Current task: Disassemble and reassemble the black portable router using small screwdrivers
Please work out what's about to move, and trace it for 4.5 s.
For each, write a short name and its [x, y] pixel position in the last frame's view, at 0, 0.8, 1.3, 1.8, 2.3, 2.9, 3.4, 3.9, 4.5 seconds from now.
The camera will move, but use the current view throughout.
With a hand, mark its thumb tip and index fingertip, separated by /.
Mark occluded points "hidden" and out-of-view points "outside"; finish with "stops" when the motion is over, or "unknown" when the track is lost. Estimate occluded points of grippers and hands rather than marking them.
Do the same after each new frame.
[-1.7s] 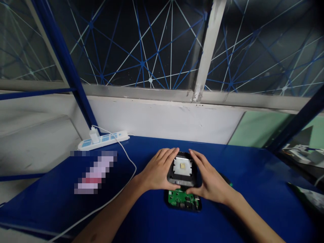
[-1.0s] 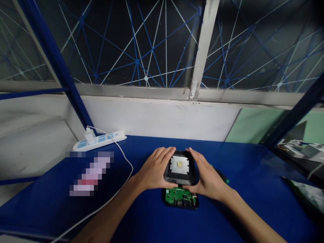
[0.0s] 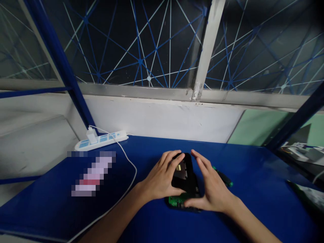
black router casing with white label: [183, 173] [184, 170] [186, 170] [185, 173] [185, 171] [185, 172] [185, 181] [185, 187] [185, 188]
left hand: [183, 191]/[185, 156] [185, 199]/[174, 150] [179, 186]/[178, 151] [181, 189]/[182, 156] [182, 188]/[181, 157] [181, 190]/[182, 158] [181, 205]/[185, 160] [181, 213]/[185, 163] [181, 216]/[183, 178]
right hand: [185, 202]/[195, 159] [185, 192]/[195, 150] [187, 184]/[194, 150] [186, 189]/[193, 152] [187, 189]/[194, 151] [186, 191]/[194, 150] [190, 203]/[185, 157] [190, 212]/[183, 161] [189, 216]/[184, 160]

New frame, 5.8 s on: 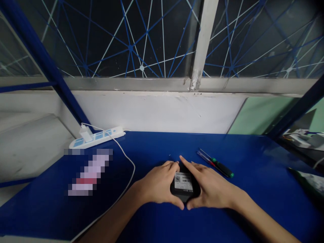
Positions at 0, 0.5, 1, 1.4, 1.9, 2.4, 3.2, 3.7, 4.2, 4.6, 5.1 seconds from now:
small screwdriver with clear purple and red handle: [208, 161] [208, 161] [208, 161] [209, 157] [211, 153] [204, 151] [205, 153] [201, 156] [203, 155] [194, 155] [187, 159]
left hand: [184, 209]/[182, 172] [184, 209]/[182, 164] [185, 209]/[180, 166] [182, 211]/[177, 182] [164, 158]/[165, 158] [167, 161]/[168, 165] [168, 165]/[168, 168] [169, 166]/[168, 169] [168, 166]/[168, 169] [167, 162]/[167, 164] [164, 159]/[164, 162]
right hand: [190, 211]/[181, 157] [189, 213]/[180, 158] [187, 209]/[179, 160] [198, 156]/[197, 149] [206, 147]/[205, 137] [200, 151]/[204, 145] [210, 146]/[211, 140] [205, 150]/[205, 143] [205, 149]/[206, 142] [196, 156]/[204, 152] [188, 162]/[196, 158]

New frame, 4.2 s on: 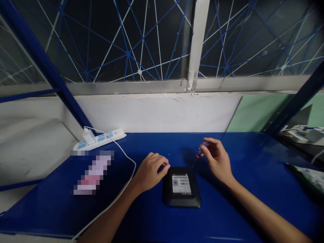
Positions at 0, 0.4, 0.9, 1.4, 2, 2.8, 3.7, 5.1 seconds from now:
small screwdriver with clear purple and red handle: [200, 153] [192, 153] [185, 157] [184, 156] [197, 156] [192, 166] [184, 155] [178, 159]
left hand: [167, 164]/[167, 168] [165, 161]/[166, 163] [163, 158]/[163, 160] [163, 159]/[164, 162] [162, 158]/[163, 161] [163, 160]/[164, 162] [157, 152]/[156, 155] [159, 155]/[159, 157]
right hand: [202, 147]/[203, 140] [193, 154]/[201, 151] [186, 160]/[194, 157] [185, 159]/[193, 156] [200, 144]/[198, 141] [193, 153]/[188, 150] [192, 152]/[194, 151] [184, 156]/[187, 155]

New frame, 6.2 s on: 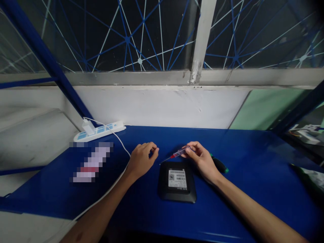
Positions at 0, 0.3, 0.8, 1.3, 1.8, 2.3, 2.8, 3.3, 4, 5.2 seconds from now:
small screwdriver with clear purple and red handle: [178, 154] [182, 157] [180, 161] [179, 162] [180, 162] [180, 162] [180, 163] [180, 163] [179, 163] [195, 152]
left hand: [157, 149]/[156, 151] [163, 159]/[166, 156] [165, 170]/[172, 161] [165, 172]/[172, 162] [165, 175]/[173, 164] [166, 183]/[173, 166] [166, 185]/[173, 166] [166, 184]/[173, 166] [163, 182]/[173, 166] [169, 208]/[177, 167]
right hand: [187, 148]/[188, 147] [189, 147]/[188, 146] [186, 150]/[185, 149] [184, 151]/[184, 150] [185, 150]/[185, 151] [185, 150]/[185, 152] [184, 150]/[184, 152] [185, 150]/[185, 152] [184, 151]/[184, 153] [200, 140]/[202, 138]

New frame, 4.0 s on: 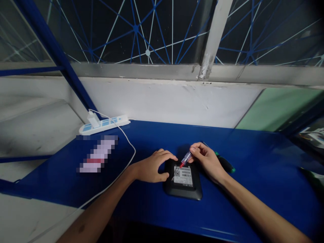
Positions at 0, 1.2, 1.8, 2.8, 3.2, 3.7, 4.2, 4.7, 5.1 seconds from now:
black router casing with white label: [183, 178] [183, 179] [184, 177] [186, 170] [186, 170] [186, 170] [184, 164] [183, 162] [185, 170]
small screwdriver with clear purple and red handle: [185, 160] [202, 149] [203, 150] [205, 143] [205, 144] [205, 146] [204, 149] [203, 153] [206, 146]
left hand: [169, 177]/[179, 162] [174, 203]/[182, 163] [175, 201]/[183, 161] [179, 195]/[182, 155] [179, 196]/[182, 155] [179, 194]/[182, 155] [178, 187]/[178, 152] [177, 184]/[178, 151] [177, 193]/[181, 155]
right hand: [191, 148]/[190, 150] [208, 138]/[210, 136] [208, 142]/[209, 136] [209, 142]/[209, 130] [212, 141]/[209, 130] [210, 141]/[209, 129] [209, 141]/[210, 131] [205, 144]/[205, 134] [209, 141]/[211, 132]

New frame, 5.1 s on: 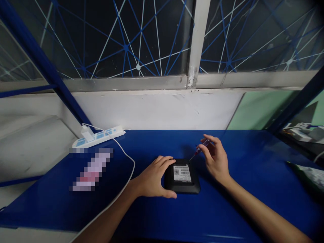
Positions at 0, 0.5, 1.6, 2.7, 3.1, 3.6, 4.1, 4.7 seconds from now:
black router casing with white label: [182, 176] [182, 176] [182, 176] [180, 168] stops
small screwdriver with clear purple and red handle: [199, 150] [199, 149] [199, 150] [198, 156] stops
left hand: [176, 201]/[177, 162] [176, 202]/[177, 162] [176, 200]/[177, 161] [175, 188]/[172, 154] stops
right hand: [201, 145]/[203, 136] [203, 145]/[201, 134] [202, 143]/[204, 135] [199, 148]/[197, 141] [199, 148]/[196, 141] [198, 148]/[197, 141] [202, 147]/[197, 137] [200, 148]/[196, 139]

